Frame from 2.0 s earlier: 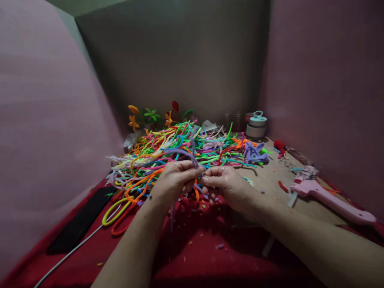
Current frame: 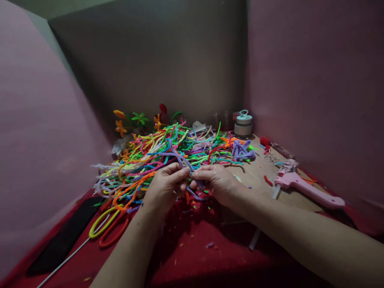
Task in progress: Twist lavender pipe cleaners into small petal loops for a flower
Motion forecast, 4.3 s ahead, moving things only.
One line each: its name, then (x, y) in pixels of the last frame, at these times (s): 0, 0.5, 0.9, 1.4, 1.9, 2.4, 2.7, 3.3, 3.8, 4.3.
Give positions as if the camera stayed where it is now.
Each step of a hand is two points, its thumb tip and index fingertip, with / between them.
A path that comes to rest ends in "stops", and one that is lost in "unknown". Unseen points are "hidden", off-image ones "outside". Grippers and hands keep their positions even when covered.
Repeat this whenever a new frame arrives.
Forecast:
lavender pipe cleaner: (188, 166) (190, 168) (187, 170) (187, 174) (188, 176) (191, 181) (181, 182) (180, 181) (185, 169) (192, 169)
left hand: (190, 170)/(190, 174) (188, 174)/(192, 168) (175, 164)/(169, 149) (189, 180)/(193, 179) (185, 180)/(188, 181) (182, 186)/(181, 193) (182, 188)/(178, 194) (182, 187)/(182, 188) (186, 164)/(184, 171) (189, 171)/(193, 174)
right hand: (192, 176)/(194, 180) (195, 178)/(196, 180) (193, 182)/(196, 186) (193, 182)/(196, 186) (190, 185)/(194, 190) (189, 188)/(191, 192) (190, 189)/(191, 196) (185, 188)/(187, 197) (189, 174)/(190, 181) (192, 173)/(197, 181)

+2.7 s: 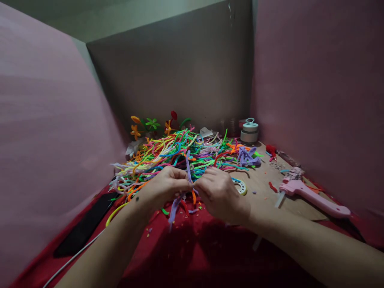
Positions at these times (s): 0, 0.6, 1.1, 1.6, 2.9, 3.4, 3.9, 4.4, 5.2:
lavender pipe cleaner: (190, 181) (191, 178) (195, 169) (200, 170) (199, 177) (202, 183) (204, 187) (200, 181) (198, 180)
left hand: (191, 187)/(188, 192) (194, 183)/(192, 184) (196, 165)/(193, 172) (198, 172)/(201, 174) (201, 174)/(198, 178) (198, 175)/(196, 180) (201, 175)/(202, 180) (200, 172)/(199, 181) (197, 171)/(197, 180)
right hand: (198, 188)/(198, 195) (196, 184)/(197, 192) (198, 174)/(199, 181) (200, 173)/(204, 181) (197, 181)/(202, 192) (197, 187)/(199, 192) (198, 188)/(201, 191) (200, 187)/(204, 194) (199, 183)/(202, 193)

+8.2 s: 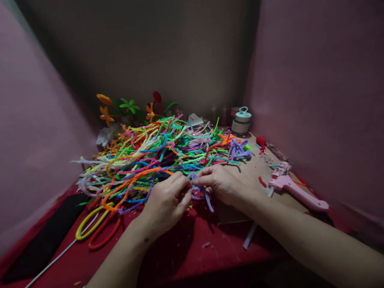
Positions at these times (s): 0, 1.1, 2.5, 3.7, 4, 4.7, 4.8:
lavender pipe cleaner: (196, 184) (195, 180) (198, 185) (197, 178) stops
left hand: (189, 190)/(191, 194) (192, 191)/(192, 196) (196, 193)/(195, 197) (201, 184)/(197, 188) (203, 188)/(197, 180) (199, 181)/(196, 180) (199, 180)/(195, 183)
right hand: (194, 185)/(197, 186) (196, 187)/(200, 191) (197, 188)/(201, 188) (195, 182)/(199, 184) (198, 176)/(203, 178) stops

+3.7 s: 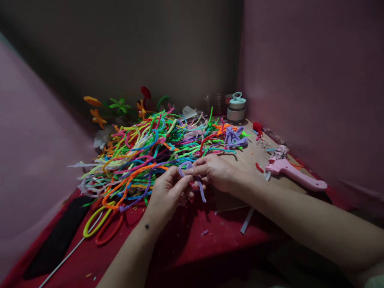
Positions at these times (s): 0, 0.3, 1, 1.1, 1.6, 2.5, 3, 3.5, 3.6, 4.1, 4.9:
lavender pipe cleaner: (189, 170) (191, 169) (190, 168) (190, 169) (188, 173) (180, 165) (183, 165) (185, 165) (185, 165) (192, 170) (191, 172)
left hand: (193, 177)/(190, 181) (195, 180)/(190, 172) (190, 174)/(189, 173) (190, 173)/(188, 175) (188, 173)/(190, 180) (181, 171)/(182, 175) (187, 175)/(188, 174) (188, 175)/(189, 172) (189, 176)/(190, 172) (190, 179)/(191, 180) (184, 178)/(183, 182)
right hand: (187, 175)/(192, 176) (190, 169)/(195, 170) (188, 170)/(194, 170) (188, 171)/(194, 171) (186, 168)/(194, 173) (184, 175)/(189, 177) (187, 164)/(191, 168) (188, 172)/(188, 177) (187, 173)/(188, 177) (187, 169)/(192, 171) (187, 166)/(192, 168)

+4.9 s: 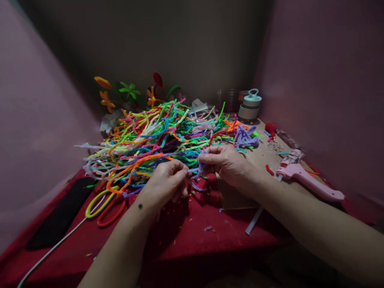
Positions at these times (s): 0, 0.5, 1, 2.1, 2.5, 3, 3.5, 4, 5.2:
lavender pipe cleaner: (201, 165) (201, 161) (201, 162) (188, 167) stops
left hand: (192, 170)/(191, 174) (200, 172)/(201, 169) (200, 172)/(199, 177) (189, 166)/(189, 169) (192, 169)/(191, 175) (191, 165)/(190, 172) (194, 168)/(192, 176) (193, 166)/(192, 169) (195, 172)/(190, 164)
right hand: (199, 158)/(202, 161) (200, 157)/(203, 161) (203, 153)/(208, 158) (187, 174)/(195, 184) (189, 178)/(196, 186) (191, 174)/(195, 185) (197, 174)/(197, 186) (194, 177)/(194, 182) (188, 174)/(196, 179)

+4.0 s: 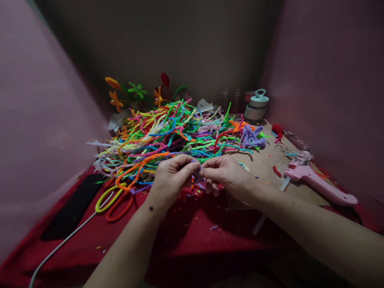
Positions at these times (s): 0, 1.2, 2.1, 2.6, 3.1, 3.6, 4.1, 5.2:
lavender pipe cleaner: (199, 167) (197, 167) (195, 168) (197, 170) (196, 167) (200, 172) (206, 154) (217, 148)
left hand: (200, 164)/(200, 168) (202, 171)/(197, 162) (197, 171)/(193, 160) (200, 164)/(200, 165) (202, 167)/(199, 173) (202, 166)/(201, 172) (203, 168)/(201, 175) (225, 177)/(222, 185)
right hand: (202, 175)/(201, 181) (196, 173)/(203, 177) (196, 175)/(197, 181) (197, 177)/(202, 182) (197, 180)/(200, 184) (200, 178)/(206, 184) (204, 160)/(210, 168) (211, 151)/(213, 156)

